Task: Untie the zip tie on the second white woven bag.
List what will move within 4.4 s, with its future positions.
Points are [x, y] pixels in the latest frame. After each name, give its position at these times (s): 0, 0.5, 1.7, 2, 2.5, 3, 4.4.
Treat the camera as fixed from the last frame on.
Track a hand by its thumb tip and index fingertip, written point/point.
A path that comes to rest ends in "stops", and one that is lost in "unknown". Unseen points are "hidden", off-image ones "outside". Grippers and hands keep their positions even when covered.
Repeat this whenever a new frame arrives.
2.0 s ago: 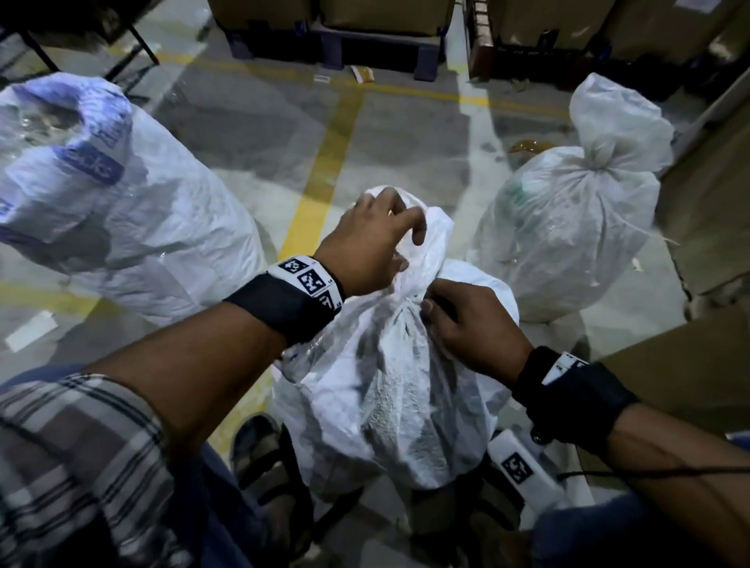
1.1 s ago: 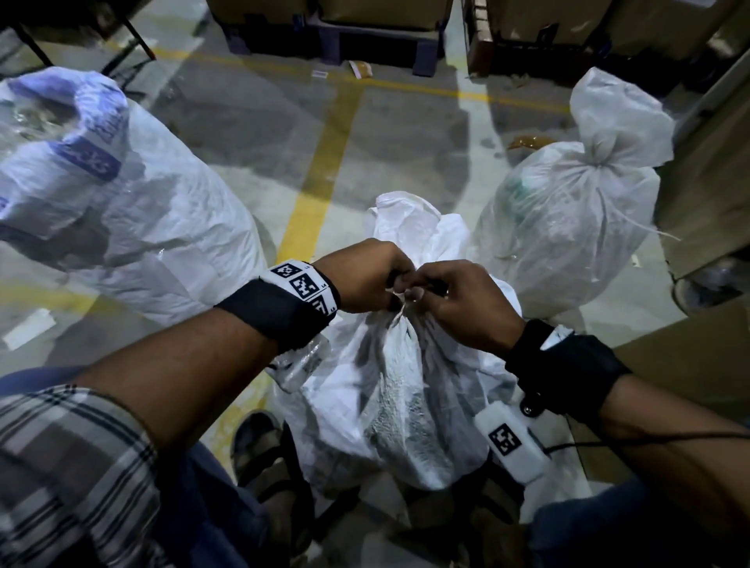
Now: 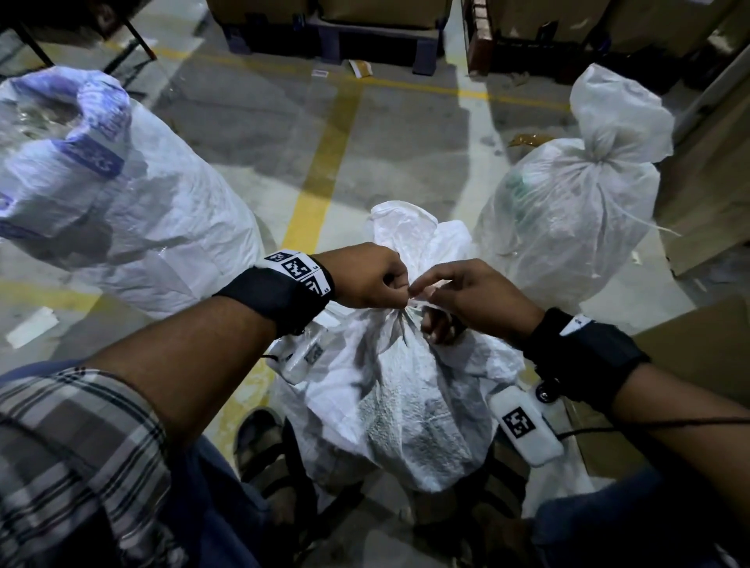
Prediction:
white zip tie: [414, 303] [411, 283] [457, 254] [466, 251] [459, 266] [460, 267] [419, 280]
left hand: [405, 299]/[391, 300] [400, 279]/[389, 282] [409, 279]/[401, 288] [399, 285]/[408, 285] [411, 287]/[407, 291] [404, 288]/[405, 290] [397, 273]/[395, 287]
right hand: [420, 290]/[413, 299] [424, 289]/[417, 281] [425, 259]/[425, 284] [432, 259]/[429, 282] [426, 281]/[428, 292] [427, 287]/[430, 298] [429, 288]/[432, 294]

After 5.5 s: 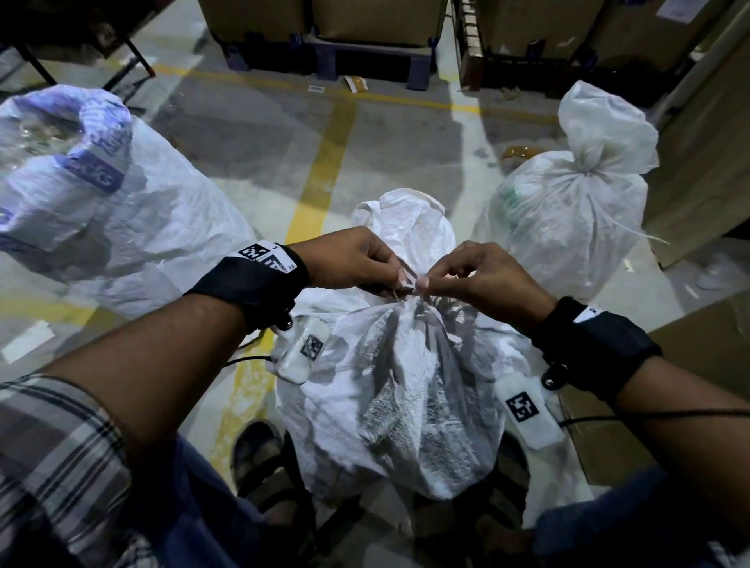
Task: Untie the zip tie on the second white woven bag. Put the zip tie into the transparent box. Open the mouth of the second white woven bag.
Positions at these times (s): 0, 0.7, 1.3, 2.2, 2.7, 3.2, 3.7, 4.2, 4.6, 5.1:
white woven bag: [398, 365] [393, 359] [399, 359] [427, 297] [427, 297] [427, 297] [427, 297] [410, 361] [392, 364] [398, 313]
white zip tie: [412, 288] [452, 296] [497, 199] [596, 254] outside outside outside hidden hidden hidden
left hand: [400, 280]/[399, 289] [417, 243]/[412, 254] [429, 281]/[427, 278] [583, 254]/[579, 250] outside outside [734, 295]/outside [411, 270]/[383, 285] [405, 305]/[386, 312] [367, 225]/[353, 217]
right hand: [417, 287]/[428, 289] [408, 308]/[412, 292] [500, 176]/[500, 190] [626, 260]/[642, 272] outside outside outside [490, 282]/[491, 293] [423, 314]/[436, 312] [480, 242]/[498, 243]

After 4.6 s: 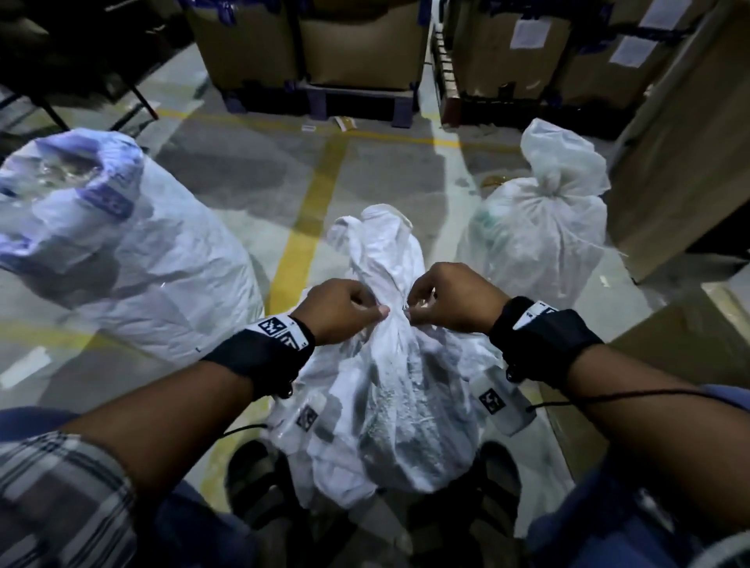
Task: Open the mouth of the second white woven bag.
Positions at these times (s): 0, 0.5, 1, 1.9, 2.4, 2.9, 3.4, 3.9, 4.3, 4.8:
white woven bag: [381, 369] [384, 322] [384, 308] [347, 270] [356, 254] [369, 275] [359, 282] [350, 288] [356, 283] [352, 289]
left hand: [388, 309]/[372, 317] [353, 240]/[341, 234] [317, 225]/[294, 238] [309, 197]/[275, 184] [359, 278]/[329, 209] [359, 279]/[342, 223] [381, 161]/[377, 101] [328, 186]/[308, 164] [351, 166]/[321, 186] [347, 198]/[337, 183]
right hand: [404, 316]/[417, 315] [451, 252]/[466, 253] [482, 249]/[485, 235] [388, 346]/[391, 272] [381, 294]/[388, 304] [426, 177]/[431, 108] [417, 175]/[420, 152] [443, 191]/[449, 180] [454, 181]/[438, 183] [435, 208]/[439, 173]

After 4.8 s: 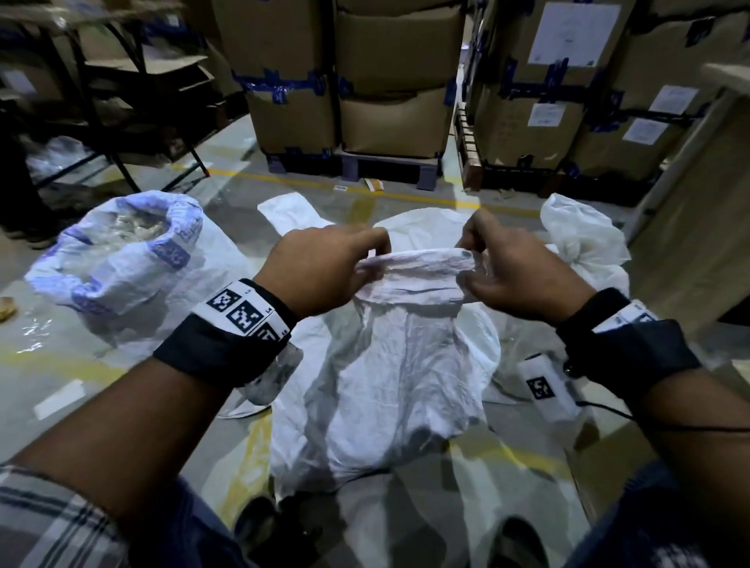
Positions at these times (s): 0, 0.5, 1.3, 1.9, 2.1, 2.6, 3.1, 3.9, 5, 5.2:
white woven bag: [381, 345] [389, 303] [379, 320] [392, 315] [388, 318] [394, 316] [400, 316] [371, 327] [366, 341] [367, 331]
left hand: [385, 267]/[377, 254] [346, 221]/[359, 207] [397, 286]/[392, 275] [356, 305]/[364, 273] [346, 323]/[345, 293] [345, 266]/[349, 266] [345, 269]/[362, 256] [337, 304]/[328, 297] [336, 233]/[344, 241] [328, 232]/[333, 237]
right hand: [462, 278]/[467, 249] [499, 223]/[496, 224] [475, 295]/[474, 281] [490, 284]/[474, 273] [498, 286]/[477, 277] [486, 292]/[474, 277] [495, 263]/[488, 254] [451, 317]/[436, 301] [480, 269]/[533, 246] [494, 252]/[548, 214]

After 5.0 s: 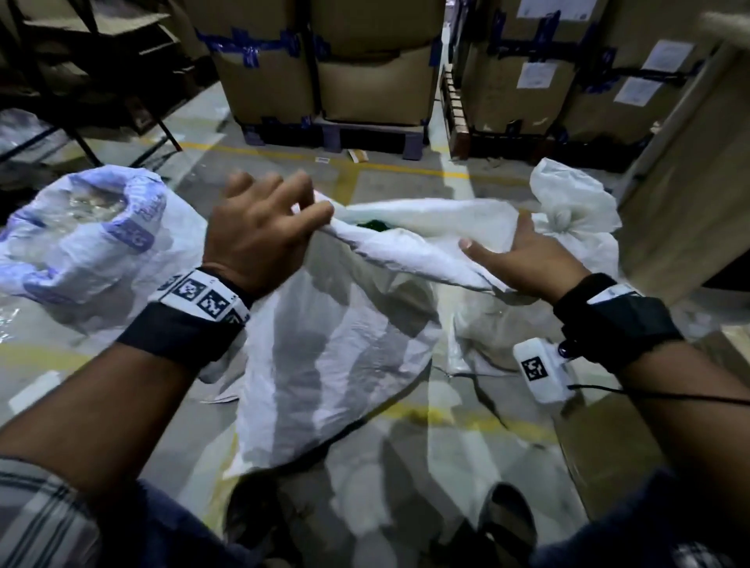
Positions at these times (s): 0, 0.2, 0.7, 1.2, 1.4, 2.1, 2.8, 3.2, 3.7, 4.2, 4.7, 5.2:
white woven bag: [346, 322] [346, 312] [349, 326] [356, 327] [356, 334] [363, 366] [381, 386] [375, 382] [379, 390] [401, 424] [398, 430] [400, 436]
left hand: [305, 205]/[315, 214] [297, 205]/[304, 211] [298, 224]/[306, 220] [305, 239]/[320, 221] [315, 247]/[325, 234] [352, 298]/[360, 265] [336, 260]/[354, 258] [341, 250]/[360, 256] [344, 249]/[356, 243] [401, 287]/[404, 263] [388, 275]/[392, 263] [377, 290]/[382, 264]
right hand: [466, 242]/[522, 215] [480, 222]/[538, 178] [426, 301]/[408, 241] [447, 291]/[447, 226] [450, 279]/[441, 226] [448, 325]/[430, 326] [435, 439]/[429, 422] [427, 270]/[433, 263] [419, 281]/[425, 290] [415, 286]/[412, 291] [411, 298]/[419, 308] [410, 295]/[411, 302]

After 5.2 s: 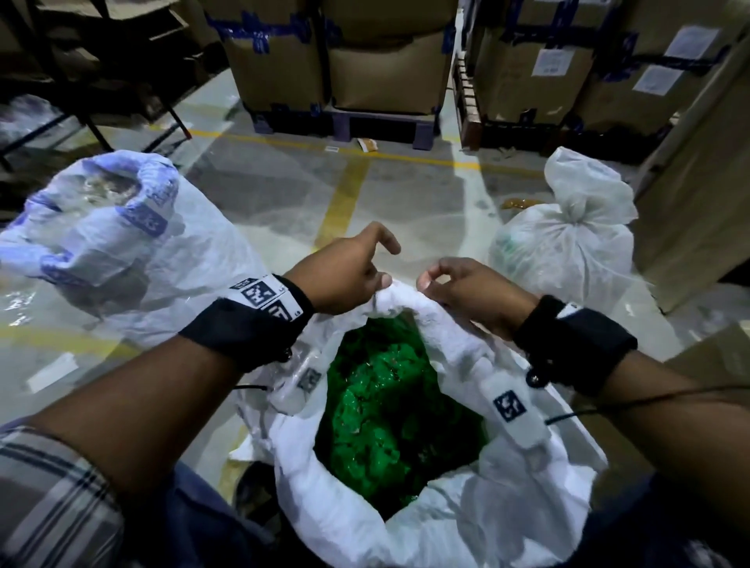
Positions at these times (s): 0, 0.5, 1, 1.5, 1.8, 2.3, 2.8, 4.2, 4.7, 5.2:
white woven bag: [410, 422] [397, 419] [380, 404] [358, 383] [358, 368] [357, 391] [342, 395] [332, 362] [333, 369] [348, 337]
left hand: [389, 277]/[394, 250] [399, 268]/[397, 263] [361, 252]/[363, 227] [316, 219]/[317, 204] [304, 236]/[310, 217] [415, 277]/[423, 261] [372, 259]/[373, 242] [369, 258]/[360, 253] [373, 253]/[360, 238] [414, 294]/[398, 270]
right hand: [422, 282]/[422, 290] [426, 296]/[419, 292] [416, 287]/[426, 286] [439, 312]/[431, 304] [457, 279]/[427, 276] [439, 298]/[408, 291] [431, 314]/[422, 302] [450, 314]/[413, 313] [444, 351]/[413, 331] [474, 331]/[448, 311]

